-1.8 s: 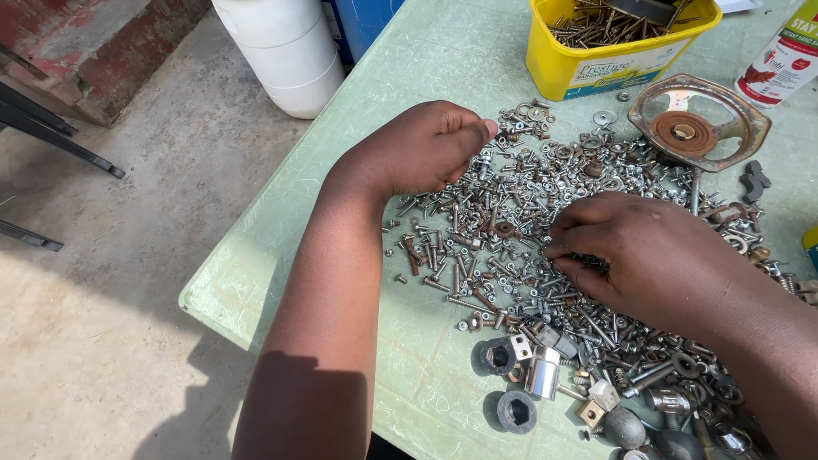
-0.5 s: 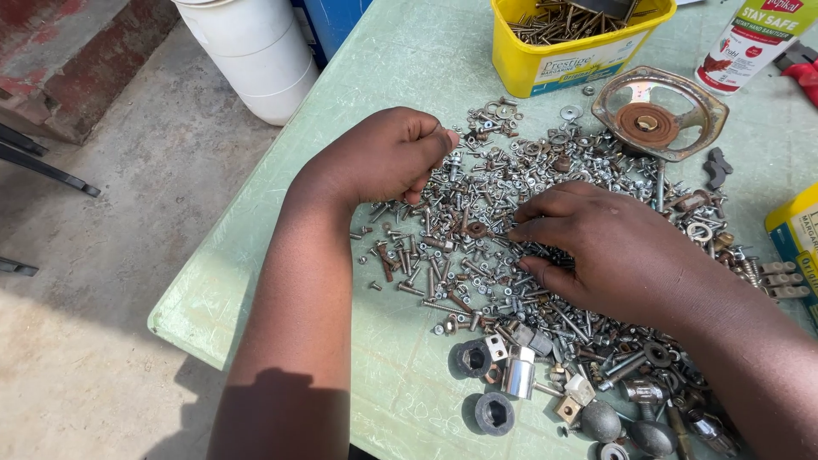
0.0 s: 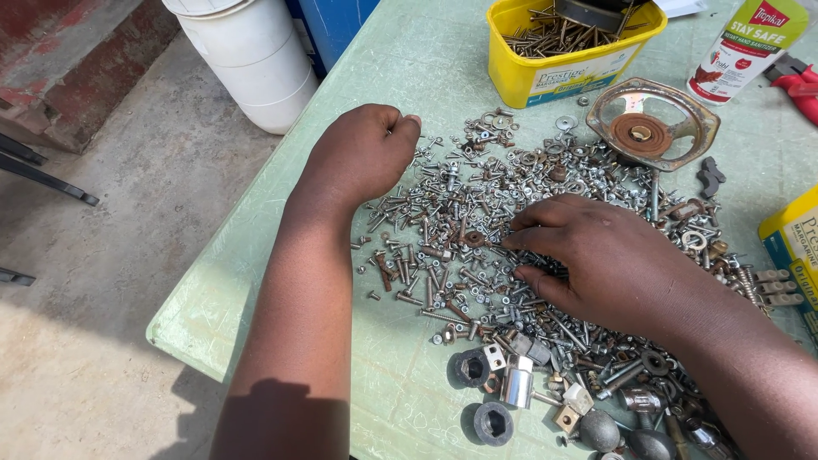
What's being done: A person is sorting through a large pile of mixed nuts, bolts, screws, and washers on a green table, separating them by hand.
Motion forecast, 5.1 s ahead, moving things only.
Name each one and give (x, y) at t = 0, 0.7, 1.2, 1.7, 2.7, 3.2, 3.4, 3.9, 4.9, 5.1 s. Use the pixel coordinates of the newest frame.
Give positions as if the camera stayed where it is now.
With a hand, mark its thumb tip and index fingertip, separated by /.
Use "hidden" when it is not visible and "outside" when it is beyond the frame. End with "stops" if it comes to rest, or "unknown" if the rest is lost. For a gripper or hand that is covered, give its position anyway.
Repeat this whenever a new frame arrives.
silver bolt with washer: hidden hidden hidden hidden hidden hidden hidden (553, 261) (564, 297) (545, 281)
left hand: (414, 120)/(386, 154) (422, 123)/(391, 160) (425, 129)/(400, 167) (422, 133)/(398, 168) (472, 175)/(446, 202) (487, 214)/(460, 221) (508, 232)/(488, 229) (557, 284)/(546, 270) (562, 320)/(557, 304) (544, 302)/(535, 287)
right hand: (517, 273)/(503, 245) (518, 276)/(506, 246) (519, 275)/(505, 247) (519, 277)/(505, 249) (576, 347)/(594, 303) (556, 245)/(550, 242) (570, 253)/(566, 221) (631, 313)/(644, 282) (621, 286)/(620, 266) (632, 282)/(627, 267)

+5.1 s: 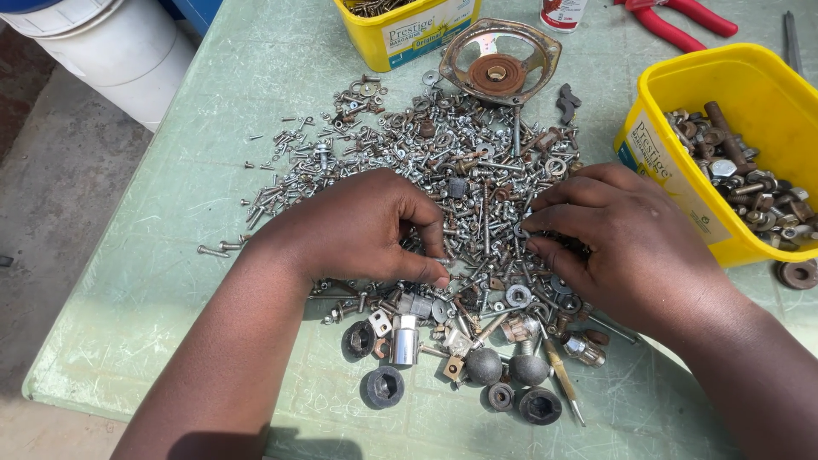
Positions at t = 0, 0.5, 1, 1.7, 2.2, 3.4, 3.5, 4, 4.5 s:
silver bolt with washer: (442, 262) (419, 230) (414, 202) (405, 197) (417, 206) (514, 227) (517, 226) (474, 209) (477, 219)
left hand: (445, 284)/(434, 270) (427, 253)/(415, 249) (420, 221)/(416, 219) (411, 212)/(398, 213) (423, 226)/(421, 208) (504, 229)/(526, 228) (508, 232)/(526, 238) (481, 222)/(485, 214) (485, 237)/(496, 217)
right hand: (529, 243)/(525, 228) (508, 278)/(466, 255) (520, 268)/(519, 215) (489, 303)/(464, 271) (509, 287)/(492, 258) (537, 231)/(532, 223) (541, 227)/(540, 223) (528, 292)/(496, 294) (507, 291)/(511, 283)

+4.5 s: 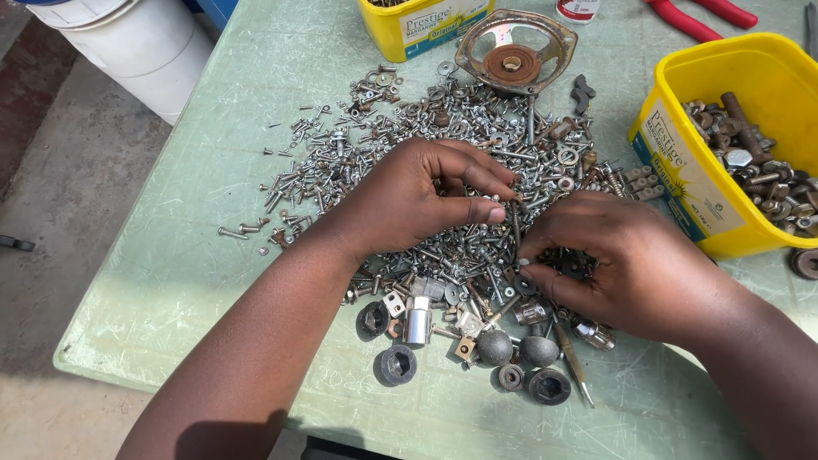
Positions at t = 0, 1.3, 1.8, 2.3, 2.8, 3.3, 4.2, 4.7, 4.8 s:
silver bolt with washer: (493, 199) (513, 218) (518, 225) (501, 182) (499, 183) (501, 196) (503, 179) (528, 207) (545, 210)
small dark nut: hidden hidden hidden hidden hidden hidden (581, 225) (582, 197) (578, 193)
left hand: (501, 217)/(512, 198) (516, 234)/(535, 97) (524, 242)/(559, 129) (506, 188)/(522, 168) (505, 192)/(525, 175) (500, 204)/(528, 146) (507, 186)/(526, 119) (510, 214)/(549, 141) (531, 222)/(561, 147)
right hand: (521, 271)/(525, 263) (522, 228)/(524, 210) (540, 227)/(541, 213) (612, 222)/(581, 201) (664, 261)/(593, 215) (601, 279)/(584, 253) (590, 241)/(596, 239) (589, 205)/(582, 183) (584, 202)/(583, 181)

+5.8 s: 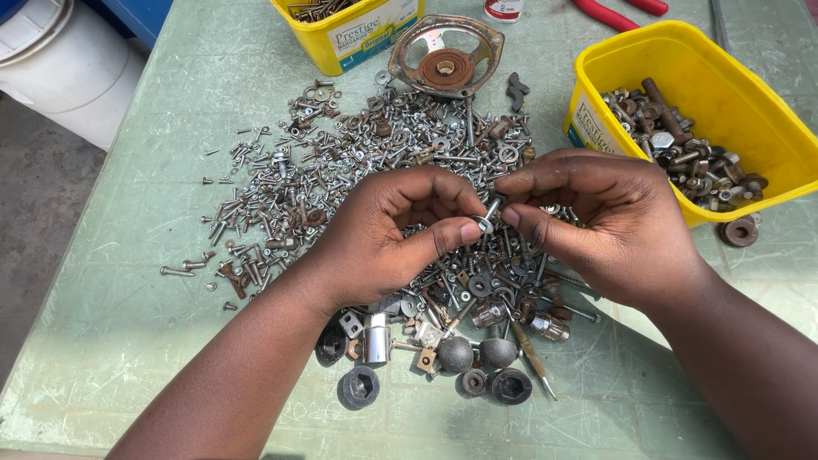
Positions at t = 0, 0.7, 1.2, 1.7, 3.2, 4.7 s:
silver bolt with washer: (487, 218) (480, 211) (442, 194) (443, 191) (451, 193) (451, 199)
left hand: (476, 231)/(479, 217) (464, 221)/(469, 204) (438, 199)/(442, 191) (433, 192)/(439, 188) (444, 201)/(448, 191) (445, 207)/(451, 198)
right hand: (509, 216)/(503, 187) (521, 212)/(512, 183) (558, 236)/(577, 240) (415, 355)/(441, 244) (559, 219)/(536, 213) (605, 138)/(593, 139)

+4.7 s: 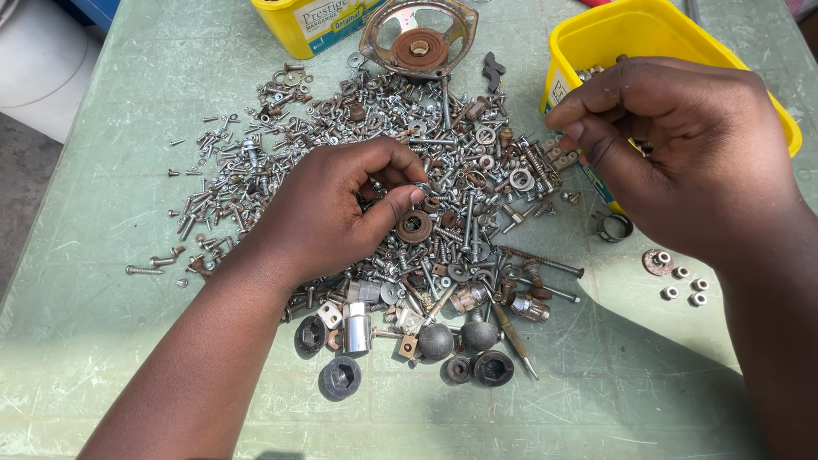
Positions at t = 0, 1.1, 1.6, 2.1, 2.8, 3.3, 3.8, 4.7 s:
silver bolt with washer: (422, 188) (424, 189) (419, 183) (404, 169) (405, 172) (405, 172) (401, 169) (388, 161)
left hand: (416, 196)/(421, 187) (417, 197)/(421, 187) (411, 191)/(415, 186) (400, 175)/(403, 170) (401, 180)/(403, 172) (403, 181)/(405, 173) (397, 176)/(399, 171) (383, 169)/(384, 162)
right hand: (573, 121)/(561, 123) (402, 331)/(436, 216) (394, 350)/(415, 234) (398, 358)/(404, 241) (413, 290)/(446, 181) (389, 397)/(404, 249) (397, 374)/(406, 237) (483, 248)/(482, 192)

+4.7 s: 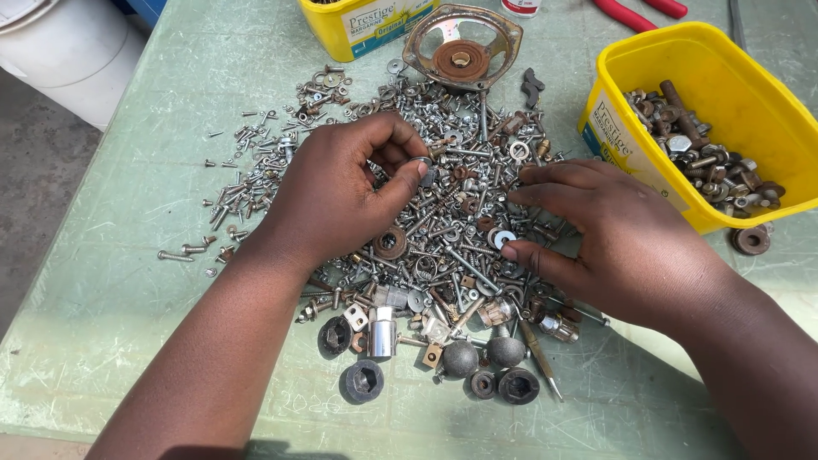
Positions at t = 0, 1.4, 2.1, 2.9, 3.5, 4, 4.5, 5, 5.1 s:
silver bolt with washer: (424, 162) (410, 167) (412, 169) (388, 166) (370, 163) (379, 174) (376, 178) (390, 190) (395, 192)
left hand: (419, 169)/(420, 163) (408, 174)/(410, 169) (412, 178)/(413, 170) (389, 174)/(390, 170) (369, 173)/(373, 172) (384, 185)/(386, 178) (378, 190)/(382, 184) (394, 198)/(397, 190) (398, 201)/(399, 192)
right hand: (508, 255)/(510, 200) (498, 240)/(474, 232) (516, 226)/(488, 212) (496, 253)/(475, 228) (468, 279)/(458, 238) (469, 235)/(445, 219) (427, 287)/(416, 249) (429, 280)/(417, 246) (436, 270)/(435, 239)

